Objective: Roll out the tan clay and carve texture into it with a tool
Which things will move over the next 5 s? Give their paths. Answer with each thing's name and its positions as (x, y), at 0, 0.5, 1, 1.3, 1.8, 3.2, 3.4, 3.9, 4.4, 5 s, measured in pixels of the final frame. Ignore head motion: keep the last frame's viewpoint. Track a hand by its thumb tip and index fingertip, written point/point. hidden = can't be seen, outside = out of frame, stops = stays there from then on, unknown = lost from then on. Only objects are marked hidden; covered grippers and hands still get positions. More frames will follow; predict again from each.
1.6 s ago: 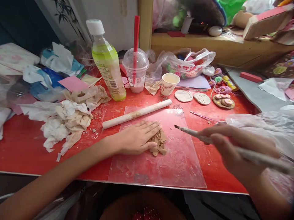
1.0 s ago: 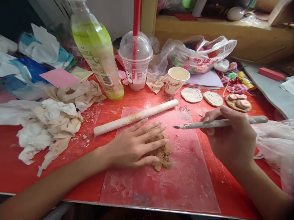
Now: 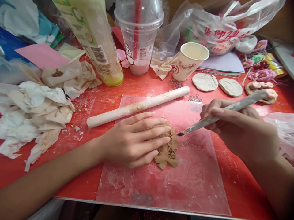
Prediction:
gray clay carving tool: (222, 113) (231, 122) (229, 117) (241, 114) (220, 113) (211, 108) (213, 106) (209, 108) (209, 108) (214, 107)
right hand: (207, 111)/(212, 124) (201, 123)/(204, 129) (198, 119)/(200, 124) (201, 117)/(204, 123) (204, 113)/(205, 121) (215, 92)/(216, 106) (218, 91)/(218, 104) (209, 95)/(214, 107) (211, 94)/(216, 107) (220, 93)/(218, 104)

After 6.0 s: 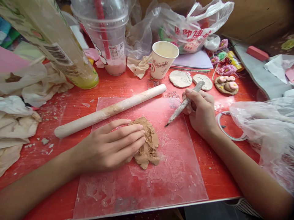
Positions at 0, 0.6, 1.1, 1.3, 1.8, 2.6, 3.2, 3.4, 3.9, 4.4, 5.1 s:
gray clay carving tool: (185, 103) (182, 104) (182, 104) (183, 102) (166, 113) (180, 105) (178, 111) (178, 114) (177, 113) (177, 114) (178, 123)
left hand: (134, 151)/(145, 143) (134, 151)/(145, 143) (134, 152)/(145, 144) (133, 147)/(145, 139) (132, 139)/(142, 133) (133, 136)/(142, 132) (131, 138)/(133, 140) (130, 138)/(127, 142) (126, 139)/(122, 146) (122, 135)/(127, 141) (128, 139)/(134, 138)
right hand: (187, 90)/(188, 101) (183, 90)/(185, 101) (183, 91)/(187, 101) (185, 88)/(185, 100) (167, 102)/(169, 114) (182, 94)/(183, 104) (178, 103)/(180, 111) (175, 108)/(176, 115) (175, 108)/(177, 115) (175, 108)/(176, 116) (171, 122)/(172, 125)

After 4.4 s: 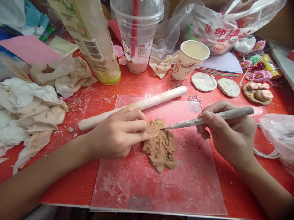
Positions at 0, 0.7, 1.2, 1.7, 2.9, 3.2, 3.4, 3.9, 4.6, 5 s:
gray clay carving tool: (207, 120) (209, 129) (209, 128) (210, 129) (220, 129) (226, 126) (208, 124) (204, 127) (212, 127) (232, 121)
left hand: (145, 134)/(148, 141) (150, 138)/(155, 138) (145, 138)/(148, 142) (138, 135)/(141, 140) (148, 133)/(142, 134) (145, 129)/(147, 130) (144, 130)/(150, 130) (139, 129)/(147, 129) (148, 136)/(151, 133) (148, 135)/(153, 131)
right hand: (204, 113)/(204, 121) (200, 127)/(201, 131) (200, 125)/(201, 129) (198, 127)/(199, 131) (209, 124)/(211, 130) (213, 120)/(215, 128) (205, 119)/(207, 126) (193, 126)/(196, 131) (199, 121)/(207, 130) (226, 113)/(240, 124)

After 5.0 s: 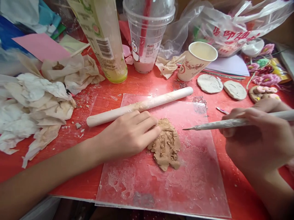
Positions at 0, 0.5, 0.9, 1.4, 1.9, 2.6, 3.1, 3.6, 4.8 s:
gray clay carving tool: (239, 122) (227, 129) (234, 125) (229, 139) (226, 160) (224, 112) (225, 109) (223, 110) (238, 120)
left hand: (154, 134)/(158, 130) (153, 138)/(160, 133) (154, 131)/(163, 123) (155, 131)/(164, 122) (155, 132)/(164, 124) (168, 131)/(183, 129) (172, 132)/(177, 130) (160, 124)/(170, 126) (157, 143)/(177, 146)
right hand: (233, 114)/(247, 126) (214, 122)/(221, 130) (232, 116)/(241, 126) (208, 135)/(211, 136) (201, 152)/(201, 152) (237, 103)/(235, 112) (237, 101)/(233, 112) (233, 100)/(230, 109) (255, 102)/(239, 115)

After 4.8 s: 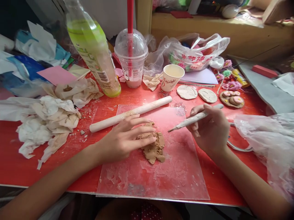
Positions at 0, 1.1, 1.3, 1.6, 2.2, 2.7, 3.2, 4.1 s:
gray clay carving tool: (196, 118) (184, 126) (182, 127) stops
left hand: (142, 139)/(157, 140) (144, 145)/(149, 146) (143, 143)/(148, 146) (144, 144)/(147, 147) (142, 146)/(145, 150) (145, 145)/(146, 147) (143, 144)/(143, 146) (143, 143)/(141, 147)
right hand: (203, 105)/(194, 114) (176, 118)/(184, 127) (175, 121)/(182, 131) (177, 119)/(184, 129) (174, 121)/(180, 132) (173, 120)/(180, 131) (176, 119)/(182, 127) (172, 120)/(179, 131)

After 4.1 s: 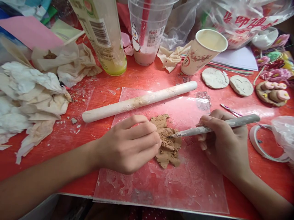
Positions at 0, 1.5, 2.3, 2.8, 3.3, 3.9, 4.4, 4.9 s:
gray clay carving tool: (215, 127) (217, 124) (213, 124) (219, 122) (214, 124) (214, 123) (222, 120) (222, 124)
right hand: (201, 116)/(209, 132) (204, 113)/(211, 128) (201, 113)/(203, 124) (207, 112)/(209, 123) (205, 112)/(208, 125) (202, 114)/(204, 127) (209, 111)/(214, 125) (209, 114)/(208, 125)

